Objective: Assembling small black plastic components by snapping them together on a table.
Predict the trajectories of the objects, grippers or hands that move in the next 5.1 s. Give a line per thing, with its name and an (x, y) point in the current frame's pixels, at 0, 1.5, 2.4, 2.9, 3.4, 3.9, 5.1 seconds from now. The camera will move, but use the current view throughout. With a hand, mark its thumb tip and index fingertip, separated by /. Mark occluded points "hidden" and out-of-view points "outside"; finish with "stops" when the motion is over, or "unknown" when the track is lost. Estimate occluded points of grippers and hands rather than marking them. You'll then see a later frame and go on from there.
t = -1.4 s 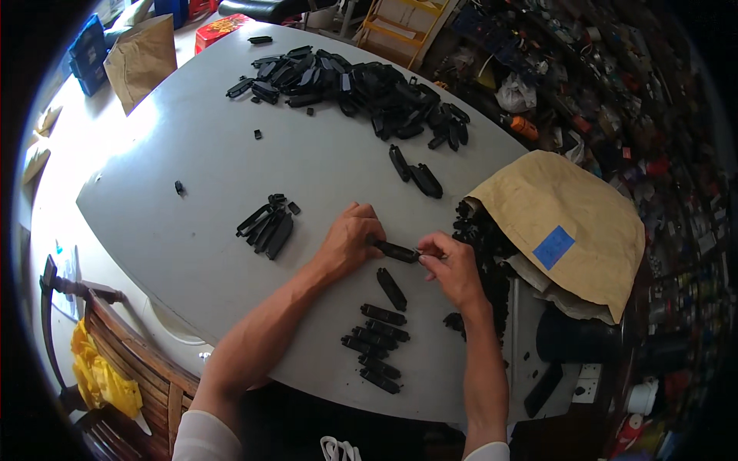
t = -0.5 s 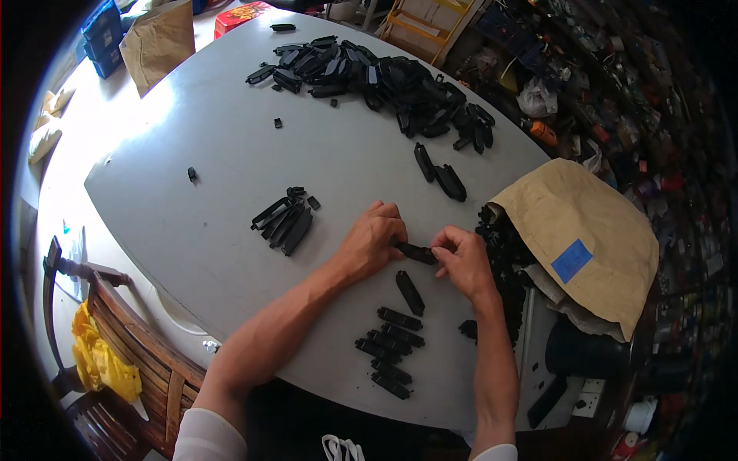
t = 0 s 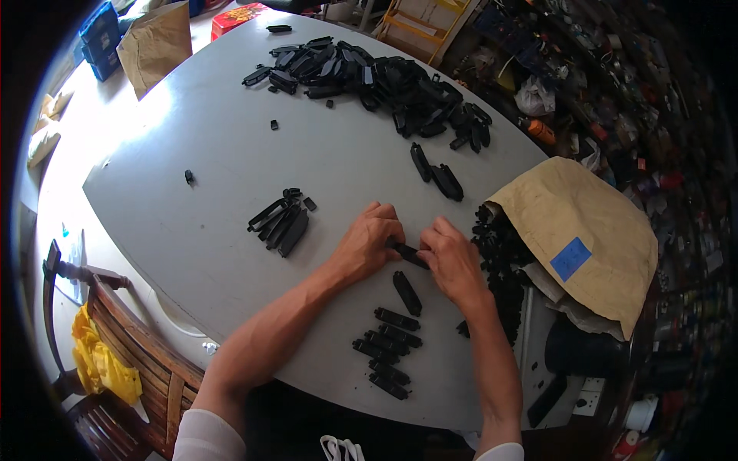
black oblong plastic housing: (409, 255) (404, 282) stops
black oblong plastic housing: (294, 233) (333, 227) (401, 235) (400, 239) (404, 246) (405, 249) (412, 249)
left hand: (394, 260)/(399, 243) (328, 241)/(319, 229) (384, 241)/(391, 223) (389, 246)/(394, 230) (389, 250)/(394, 236) stops
right hand: (427, 248)/(431, 244) (464, 262)/(473, 256) (426, 237)/(428, 234) (415, 237)/(419, 234) (418, 244)/(422, 239) (468, 257)/(469, 256) (499, 321)/(500, 318)

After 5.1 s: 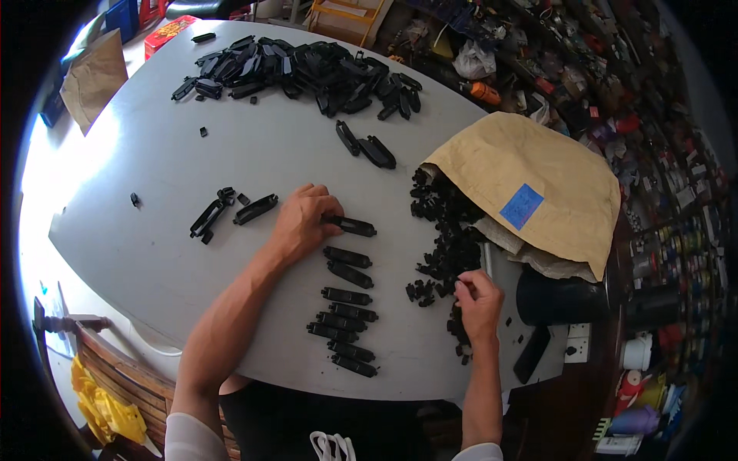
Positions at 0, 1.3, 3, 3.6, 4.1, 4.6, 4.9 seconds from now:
black oblong plastic housing: (353, 226) (355, 226) (351, 254) stops
black oblong plastic housing: (256, 210) (256, 210) (256, 210) (290, 203) (334, 197) (356, 210) (358, 209)
thin black plastic lever: hidden hidden hidden (404, 268) (385, 228) (384, 210) (370, 206)
left hand: (334, 234)/(335, 216) (342, 235)/(340, 218) (323, 246)/(331, 233) (281, 203)/(279, 199) (324, 185)/(342, 165) (339, 210)/(343, 200) (342, 213)/(347, 200)
right hand: (458, 283)/(458, 279) (377, 214)/(372, 210) (392, 248)/(404, 249) (405, 257)/(412, 251) (386, 228)/(388, 220) (382, 215)/(384, 204) (371, 212)/(370, 199)

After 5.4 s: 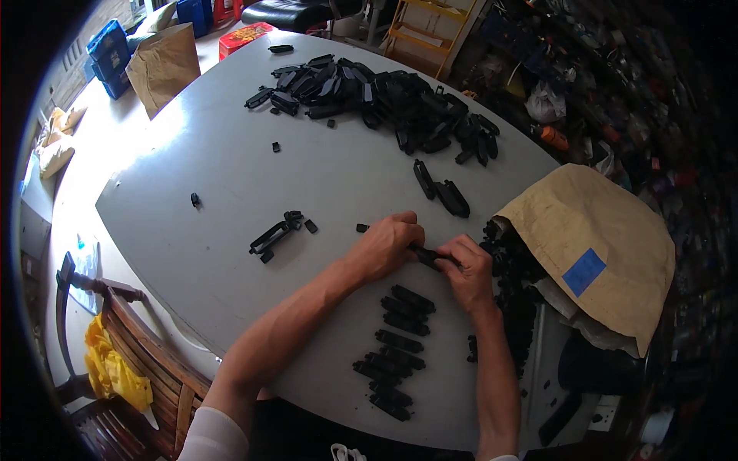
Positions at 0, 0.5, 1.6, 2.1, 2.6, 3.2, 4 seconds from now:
black oblong plastic housing: (429, 258) (429, 261) (403, 238) (402, 259) (408, 265) (404, 262) (416, 291)
left hand: (411, 258)/(415, 246) (410, 258)/(417, 246) (386, 244)/(388, 230) (396, 265)/(400, 252) (400, 269)/(397, 257) (400, 262)/(401, 256) (330, 232)/(330, 218)
right hand: (440, 262)/(441, 252) (438, 254)/(442, 251) (447, 237)/(448, 238) (412, 254)/(415, 255) (412, 261)/(423, 255) (412, 258)/(419, 255) (402, 270)/(420, 266)

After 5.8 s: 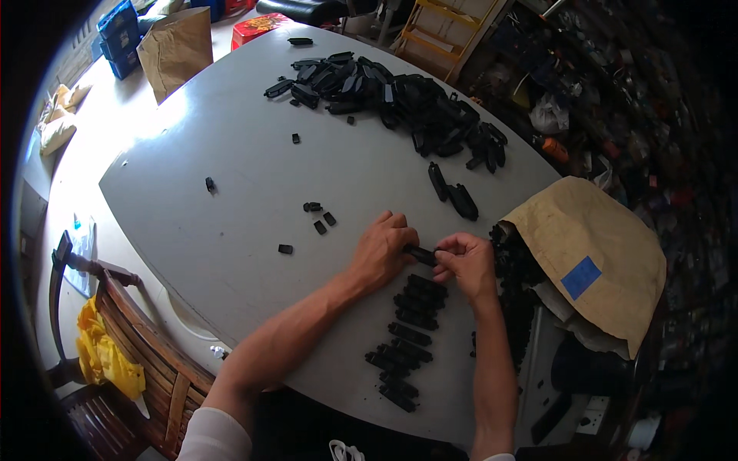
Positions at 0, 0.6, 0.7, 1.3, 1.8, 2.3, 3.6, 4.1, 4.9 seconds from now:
black oblong plastic housing: (422, 255) (413, 248) (414, 248) (419, 251) (422, 256) (424, 256) (422, 255) (421, 260) (426, 278)
left hand: (409, 261)/(412, 245) (411, 259)/(410, 244) (412, 258)/(409, 245) (414, 258)/(407, 245) (411, 261)/(408, 244) (412, 263)/(410, 246) (412, 263)/(411, 245) (410, 265)/(409, 248) (313, 204)/(321, 192)
right hand: (436, 250)/(436, 246) (418, 244)/(422, 248) (416, 242)/(422, 248) (419, 249)/(432, 251) (497, 268)/(499, 272) (483, 266)/(493, 261) (438, 259)/(442, 252) (434, 257)/(439, 252) (492, 272)/(494, 266)

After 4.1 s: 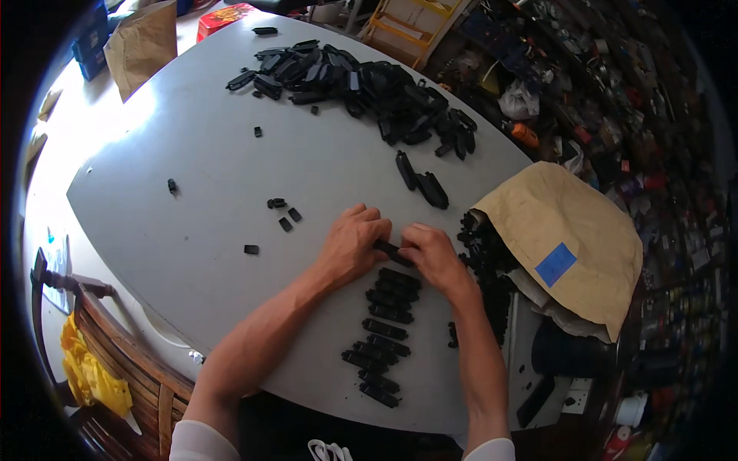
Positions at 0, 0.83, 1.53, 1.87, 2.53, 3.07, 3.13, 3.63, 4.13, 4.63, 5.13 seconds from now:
black oblong plastic housing: (393, 252) (399, 271) stops
black oblong plastic housing: (406, 171) (406, 171) (406, 171) (409, 174) (394, 240) (393, 238) (395, 238) (403, 248) (406, 248) (410, 247) (391, 246)
small black plastic cap: (294, 214) (294, 214) (294, 214) (294, 214) (294, 214) (294, 214) (294, 214) (294, 214) (294, 214) (334, 220) (373, 226)
small black plastic clip: (277, 203) (281, 205) (329, 188) (351, 181) stops
thin black plastic lever: hidden hidden (456, 261) (455, 260) (416, 240) (412, 240) (410, 241) hidden hidden hidden hidden
left hand: (382, 257)/(380, 240) (279, 199)/(287, 187) (383, 168)/(390, 161) (400, 185)/(413, 173) (384, 248)/(391, 232) (388, 249)/(392, 233) (389, 249)/(393, 233) (390, 254)/(396, 238) (398, 231)/(400, 223) (402, 244)/(395, 239) (391, 244)/(393, 230)
right hand: (406, 248)/(411, 243) (466, 260)/(468, 254) (453, 267)/(462, 255) (452, 267)/(458, 254) (410, 245)/(412, 232) (410, 243)/(411, 234) (411, 242)/(412, 234) (409, 248)/(411, 245) (348, 206)/(345, 204) (306, 213)/(307, 214) (360, 177)/(358, 176)

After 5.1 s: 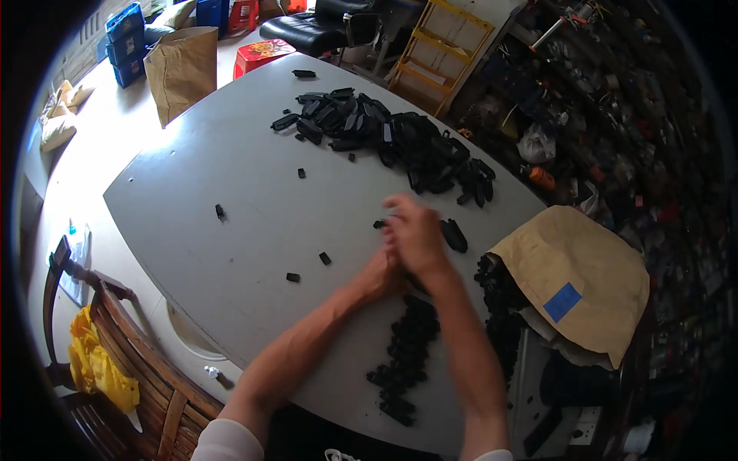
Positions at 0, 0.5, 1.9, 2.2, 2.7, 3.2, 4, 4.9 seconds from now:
black oblong plastic housing: (450, 236) (450, 236) (450, 236) (450, 236) (450, 236) (447, 241) (439, 247) (436, 258)
small black plastic cap: (403, 265) (433, 270) hidden hidden hidden hidden hidden hidden
thin black plastic lever: hidden hidden hidden hidden hidden (468, 285) (466, 273) (450, 261)
left hand: (416, 282)/(418, 270) (412, 286)/(415, 272) (411, 285)/(411, 272) (408, 286)/(411, 272) (400, 266)/(415, 258) (436, 236)/(440, 232) (424, 251)/(435, 237) (422, 260)/(429, 249)
right hand: (393, 222)/(391, 221) (432, 265)/(434, 265) (419, 279)/(433, 274) (422, 277)/(435, 277) (479, 274)/(479, 268) (469, 278)/(473, 274) (462, 277)/(465, 268) (449, 263)/(452, 256)

